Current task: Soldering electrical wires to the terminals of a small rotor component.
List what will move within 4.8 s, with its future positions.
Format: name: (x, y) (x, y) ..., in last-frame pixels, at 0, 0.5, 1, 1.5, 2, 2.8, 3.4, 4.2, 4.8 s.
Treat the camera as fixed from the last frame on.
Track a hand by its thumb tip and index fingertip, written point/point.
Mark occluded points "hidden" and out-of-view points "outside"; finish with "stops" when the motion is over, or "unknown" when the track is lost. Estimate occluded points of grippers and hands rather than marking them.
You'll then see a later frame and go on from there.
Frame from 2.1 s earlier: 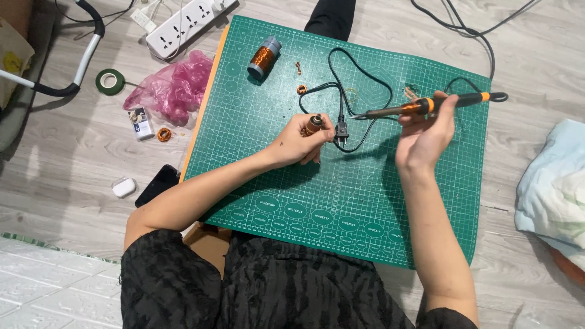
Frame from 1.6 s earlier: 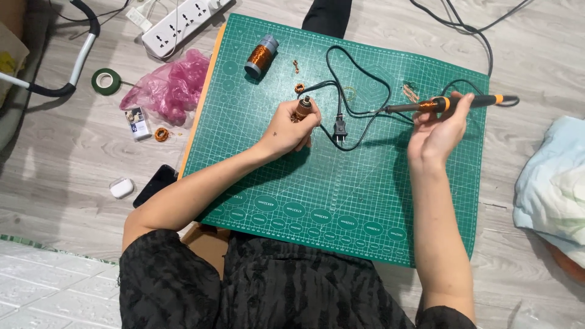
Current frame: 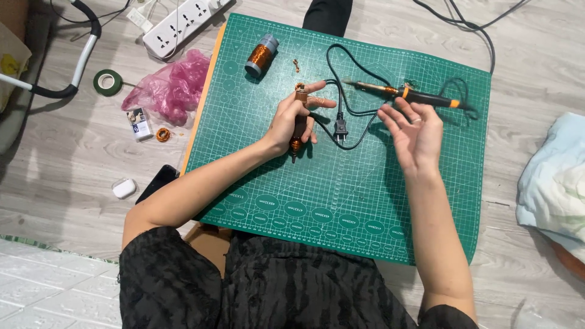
small rotor with copper windings: (299, 125) (302, 129) (299, 129) (300, 127) (300, 128) (303, 129) (302, 128) (268, 107) (282, 120)
left hand: (304, 110)/(322, 83) (308, 118)/(329, 86) (306, 117)/(327, 92) (305, 114)/(327, 94) (306, 114)/(326, 95) (310, 116)/(331, 100) (309, 116)/(329, 101) (274, 79)/(287, 70) (289, 95)/(299, 87)
right hand: (414, 106)/(412, 105) (335, 132)/(335, 128) (404, 97)/(397, 95) (451, 85)/(449, 82) (407, 91)/(435, 73) (354, 115)/(351, 112) (404, 91)/(399, 96) (436, 81)/(432, 92) (423, 85)/(455, 60)

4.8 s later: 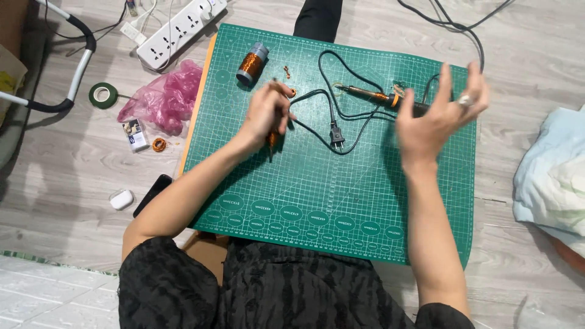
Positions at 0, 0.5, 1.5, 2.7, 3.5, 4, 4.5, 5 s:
small rotor with copper windings: (274, 126) (306, 132) (317, 122) (336, 147) (330, 141) (328, 136) (323, 125) (318, 115)
left hand: (281, 101)/(290, 94) (318, 131)/(320, 128) (324, 130)/(319, 121) (338, 155)/(336, 142) (336, 151)/(336, 132) (339, 148)/(335, 131) (335, 133)/(332, 119) (333, 120)/(326, 111)
right hand: (411, 88)/(441, 63) (319, 143)/(323, 126) (343, 129)/(328, 129) (348, 121)/(347, 122) (345, 123)/(348, 127) (343, 123)/(340, 119) (343, 119)/(338, 124) (343, 123)/(337, 124)

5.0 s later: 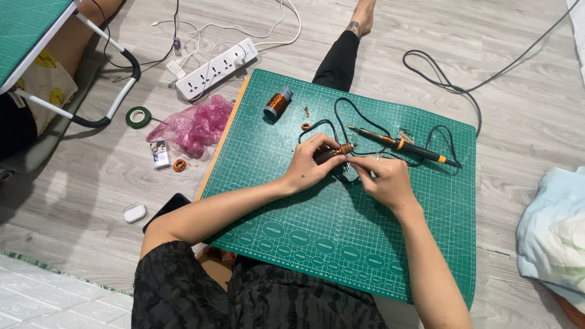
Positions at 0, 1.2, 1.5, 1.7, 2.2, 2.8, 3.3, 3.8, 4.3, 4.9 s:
small rotor with copper windings: (334, 153) (338, 181) (338, 180) (336, 179) (337, 180) (335, 164) (336, 168) (339, 183) (336, 175) (332, 162)
left hand: (347, 158)/(341, 149) (343, 186)/(344, 176) (342, 188)/(348, 163) (342, 188)/(349, 165) (344, 189)/(344, 175) (344, 170)/(341, 160) (345, 172)/(343, 162) (343, 196)/(351, 168) (342, 182)/(345, 167) (340, 168)/(340, 156)
right hand: (355, 162)/(350, 162) (356, 168)/(353, 166) (355, 168)/(355, 167) (352, 169)/(354, 169) (349, 170)/(354, 173) (352, 171)/(350, 171) (359, 180)/(351, 176) (354, 169)/(356, 169) (351, 166)/(356, 167) (352, 173)/(346, 172)

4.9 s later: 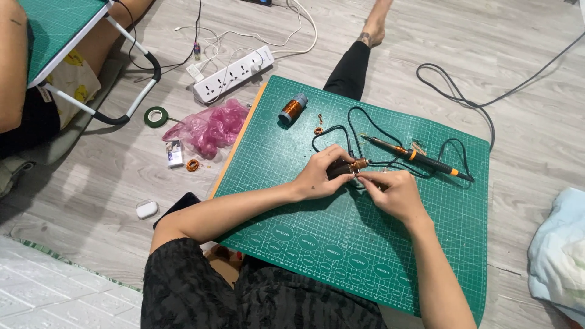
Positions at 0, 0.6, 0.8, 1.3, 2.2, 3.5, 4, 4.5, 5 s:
small rotor with copper windings: (346, 168) (354, 190) (349, 181) (350, 167) (346, 160) (345, 161) (355, 187) (350, 183) (343, 161)
left hand: (353, 175)/(354, 162) (353, 197)/(359, 186) (353, 190)/(360, 165) (355, 175)/(357, 161) (353, 165)/(354, 153) (353, 166)/(353, 156) (357, 194)/(362, 183) (356, 194)/(363, 176) (353, 167)/(351, 156)
right hand: (365, 180)/(359, 179) (369, 173)/(370, 174) (364, 174)/(368, 177) (370, 172)/(366, 175) (374, 175)/(360, 169) (369, 171)/(362, 173) (374, 179)/(372, 178) (364, 176)/(373, 179) (369, 174)/(362, 174)

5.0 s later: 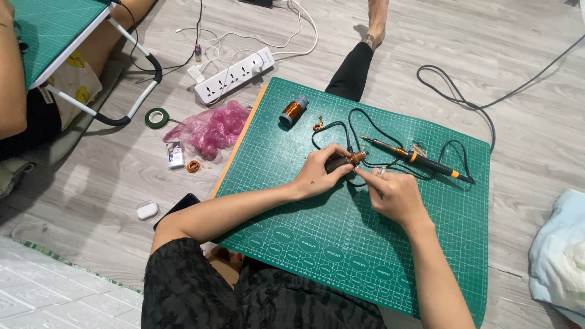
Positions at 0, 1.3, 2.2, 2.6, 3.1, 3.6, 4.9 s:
small rotor with copper windings: (344, 163) (347, 164) (340, 154) (348, 166) (354, 187) (351, 184) (355, 188)
left hand: (353, 168)/(351, 157) (353, 170)/(354, 159) (346, 158)/(346, 149) (352, 171)/(354, 162) (357, 193)/(358, 176) (358, 194)/(361, 180) (357, 197)/(360, 172)
right hand: (369, 175)/(362, 175) (372, 173)/(364, 176) (367, 174)/(356, 164) (376, 176)/(362, 175) (368, 173)/(376, 177) (364, 174)/(371, 180) (369, 170)/(380, 179)

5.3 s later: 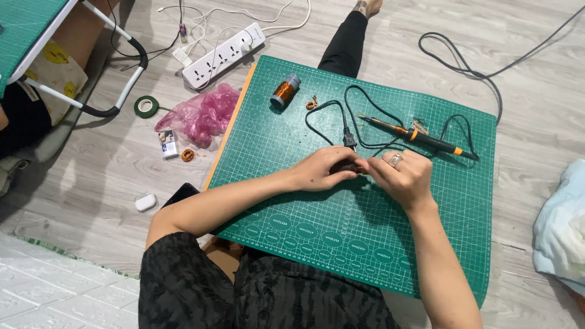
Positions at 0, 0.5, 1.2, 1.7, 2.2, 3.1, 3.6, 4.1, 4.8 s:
small rotor with copper windings: (348, 167) (340, 140) (352, 173) (353, 175) (352, 175) (338, 139) (354, 173) (348, 178) (348, 170)
left hand: (355, 175)/(359, 164) (344, 141)/(346, 133) (352, 178)/(358, 170) (356, 184)/(360, 162) (356, 182)/(361, 169) (341, 138)/(342, 133) (355, 176)/(358, 171) (350, 187)/(355, 156) (353, 177)/(355, 167)
right hand: (364, 158)/(372, 162) (370, 159)/(357, 156) (368, 156)/(367, 154) (367, 154)/(371, 158) (366, 155)/(370, 158) (370, 156)/(355, 153) (373, 165)/(364, 157) (361, 158)/(372, 160) (361, 158)/(375, 164)

